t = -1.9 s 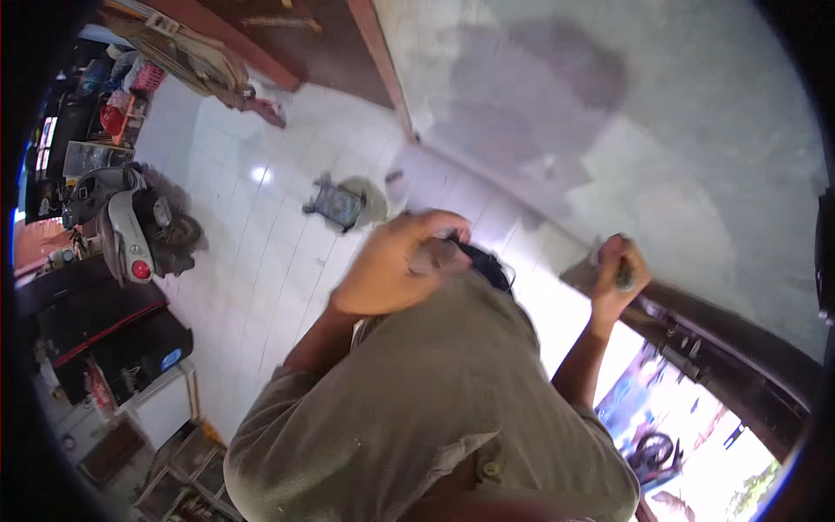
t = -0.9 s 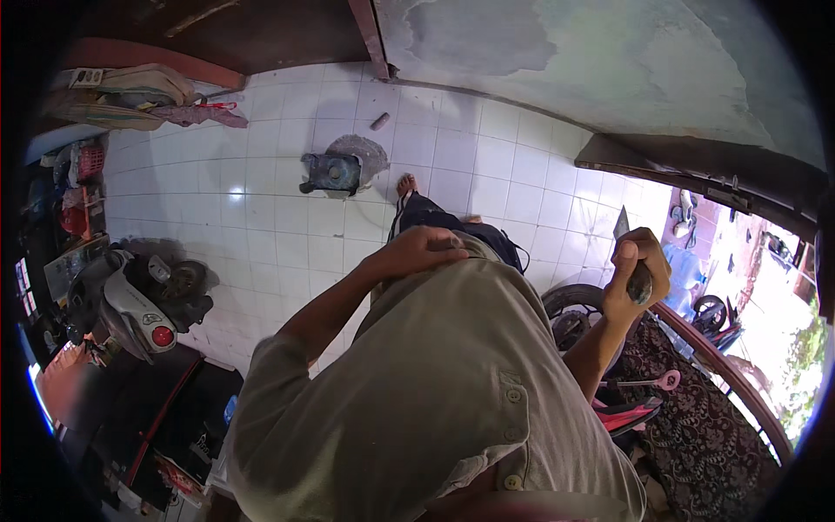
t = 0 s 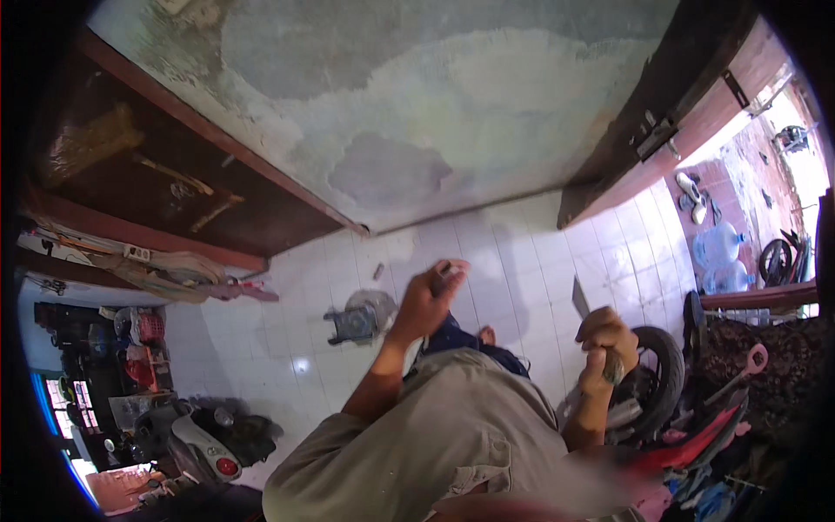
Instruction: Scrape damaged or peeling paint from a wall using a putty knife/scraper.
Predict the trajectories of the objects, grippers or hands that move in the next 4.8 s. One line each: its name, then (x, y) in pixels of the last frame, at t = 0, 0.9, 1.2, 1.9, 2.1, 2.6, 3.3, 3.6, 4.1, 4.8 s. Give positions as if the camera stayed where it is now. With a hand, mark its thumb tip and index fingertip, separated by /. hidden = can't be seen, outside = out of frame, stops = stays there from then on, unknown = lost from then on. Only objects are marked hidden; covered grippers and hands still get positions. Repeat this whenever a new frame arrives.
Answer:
metal paint scraper with green handle: (592, 322) outside outside outside outside outside outside outside (470, 22) (473, 8)
rolled brown sandpaper: (440, 279) (335, 54) (342, 57) (338, 56) (339, 56) (340, 58) (341, 53) (341, 50) (332, 51) (326, 54)
left hand: (460, 276)/(463, 271) (341, 41)/(332, 25) (348, 44)/(337, 32) (346, 51)/(334, 36) (346, 51)/(334, 38) (344, 54)/(336, 39) (346, 45)/(342, 38) (346, 46)/(342, 38) (338, 42)/(329, 34) (331, 43)/(328, 40)
right hand: (590, 348)/(590, 344) (372, 79)/(404, 36) (359, 22)/outside (372, 1)/outside (380, 11)/outside outside (379, 5)/outside (392, 6)/outside (439, 52)/(457, 56) (488, 4)/(498, 17)

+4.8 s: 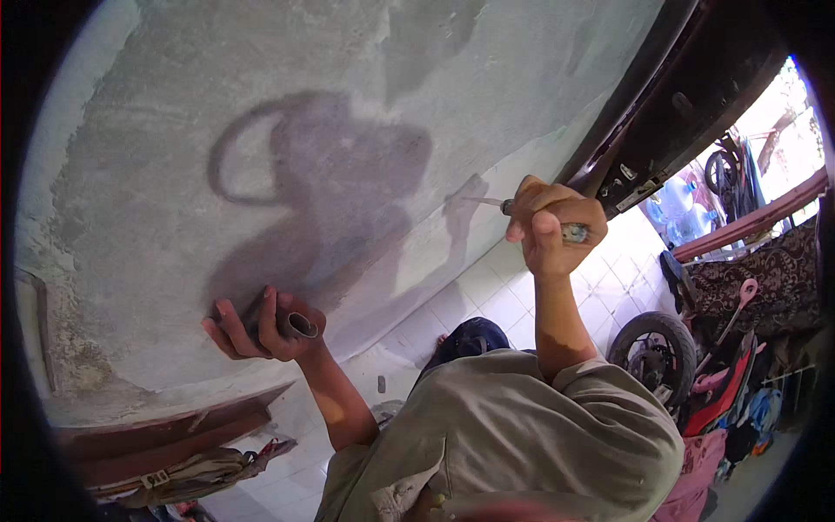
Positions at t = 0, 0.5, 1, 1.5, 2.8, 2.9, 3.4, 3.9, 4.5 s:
metal paint scraper with green handle: (510, 207) (478, 237) (477, 234) (491, 237) (461, 248) (464, 273) (466, 267) (471, 246) (493, 236)
left hand: (277, 296)/(267, 291) (281, 294)/(276, 289) (284, 293)/(278, 290) (284, 293)/(274, 291) (291, 291)/(277, 282) (300, 303)/(279, 285) (288, 295)/(279, 286) stops
right hand: (554, 223)/(549, 217) (498, 332)/(506, 290) (513, 314)/(513, 294) (510, 293)/(522, 291) (475, 312)/(491, 314) (480, 312)/(498, 317) (494, 325)/(498, 315) (473, 283)/(500, 290) (518, 278)/(524, 279)

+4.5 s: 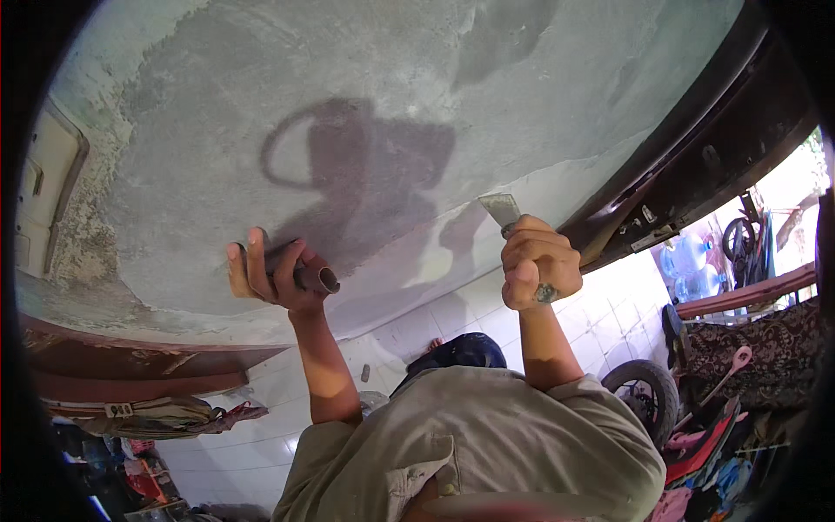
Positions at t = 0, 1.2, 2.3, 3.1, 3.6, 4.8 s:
metal paint scraper with green handle: (513, 231) (539, 307) (511, 292) (614, 185) (619, 185) (606, 187)
rolled brown sandpaper: (303, 273) (448, 314) (464, 269) (500, 230) (500, 229) (510, 224)
left hand: (305, 252)/(296, 242) (449, 309)/(459, 277) (484, 282)/(492, 288) (491, 216)/(469, 178) (490, 216)/(470, 178) (495, 210)/(476, 172)
right hand: (530, 271)/(534, 279) (516, 282)/(524, 306) (463, 365)/(478, 344) (620, 235)/(621, 236) (627, 222)/(630, 230) (585, 198)/(611, 205)

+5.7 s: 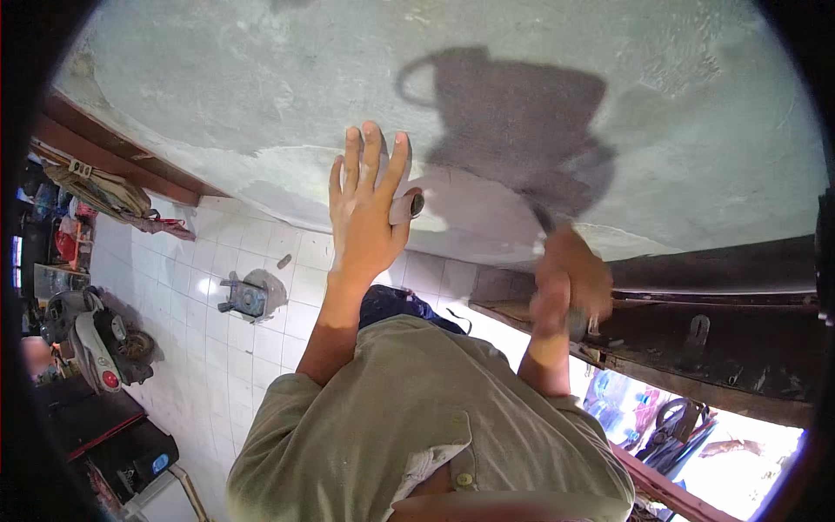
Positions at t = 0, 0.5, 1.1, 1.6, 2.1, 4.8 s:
metal paint scraper with green handle: (553, 238) (573, 255) (551, 241) (545, 233) (536, 226) (491, 252)
rolled brown sandpaper: (406, 206) (406, 205) (404, 206) (408, 204) (404, 205) (389, 213)
right hand: (535, 276)/(534, 286) (575, 277)/(555, 287) (545, 324)/(541, 312) (537, 297)/(536, 303) (511, 258)/(521, 272) (479, 261)/(485, 275)

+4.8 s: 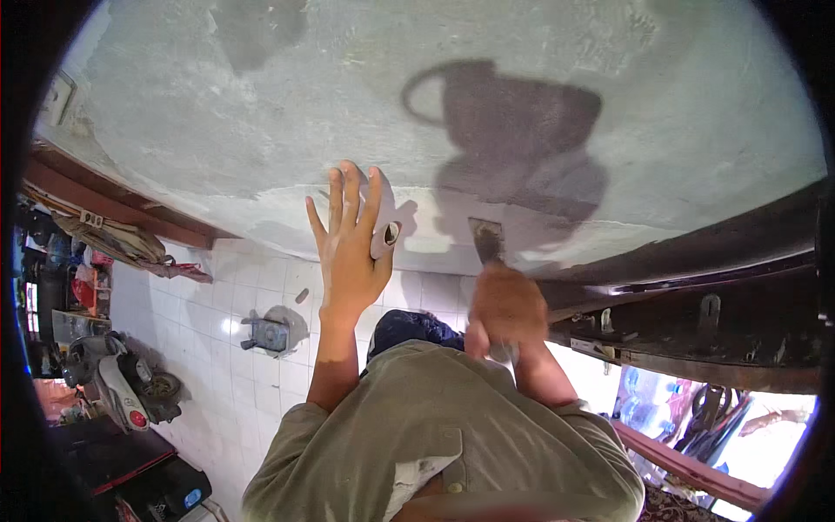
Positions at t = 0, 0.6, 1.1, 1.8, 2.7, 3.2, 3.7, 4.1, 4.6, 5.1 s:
metal paint scraper with green handle: (493, 266) (537, 307) (547, 329) (510, 238) (534, 251) (510, 277) (515, 270) (516, 243) (501, 280) (517, 288)
rolled brown sandpaper: (385, 239) (489, 275) (448, 280) (328, 311) (316, 315) (333, 324) (323, 322) (317, 310) (304, 311) (303, 304)
left hand: (388, 223)/(376, 167) (494, 271)/(503, 220) (452, 276)/(458, 249) (338, 318)/(333, 300) (319, 325)/(317, 305) (335, 324)/(337, 294) (329, 327)/(329, 297) (324, 317)/(324, 289) (315, 318)/(316, 294) (316, 312)/(317, 286)
right hand: (482, 276)/(489, 290) (513, 335)/(517, 352) (550, 350)/(542, 363) (548, 271)/(532, 288) (514, 241)/(515, 269) (513, 292)/(517, 301) (528, 275)/(521, 285) (542, 247)/(533, 270) (494, 247)/(498, 276) (512, 258)/(509, 287)

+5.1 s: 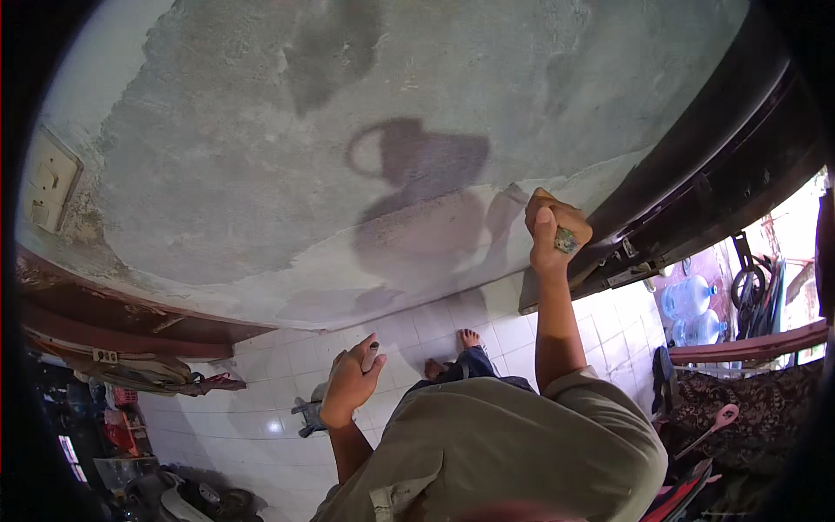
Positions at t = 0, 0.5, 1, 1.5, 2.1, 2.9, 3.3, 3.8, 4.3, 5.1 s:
metal paint scraper with green handle: (556, 232) (550, 228) (554, 227) (539, 229) (568, 217) (536, 215) (559, 220) (544, 229) (541, 223) (502, 216)
rolled brown sandpaper: (369, 356) (368, 354) (373, 360) (370, 362) (368, 355) (373, 341) (386, 344) (390, 349) (395, 351) (390, 365)
left hand: (385, 357)/(374, 335) (384, 356)/(376, 334) (388, 365)/(379, 344) (385, 365)/(377, 346) (383, 358)/(375, 337) (391, 345)/(385, 323) (405, 346)/(401, 323) (407, 351)/(405, 328) (412, 350)/(413, 332) (410, 371)/(396, 365)
right hand: (543, 210)/(548, 238) (543, 204)/(541, 234) (545, 204)/(546, 230) (544, 214)/(537, 238) (610, 217)/(587, 245) (566, 217)/(547, 243) (583, 223)/(559, 249) (556, 227)/(543, 245) (569, 231)/(551, 248) (582, 235)/(561, 255)

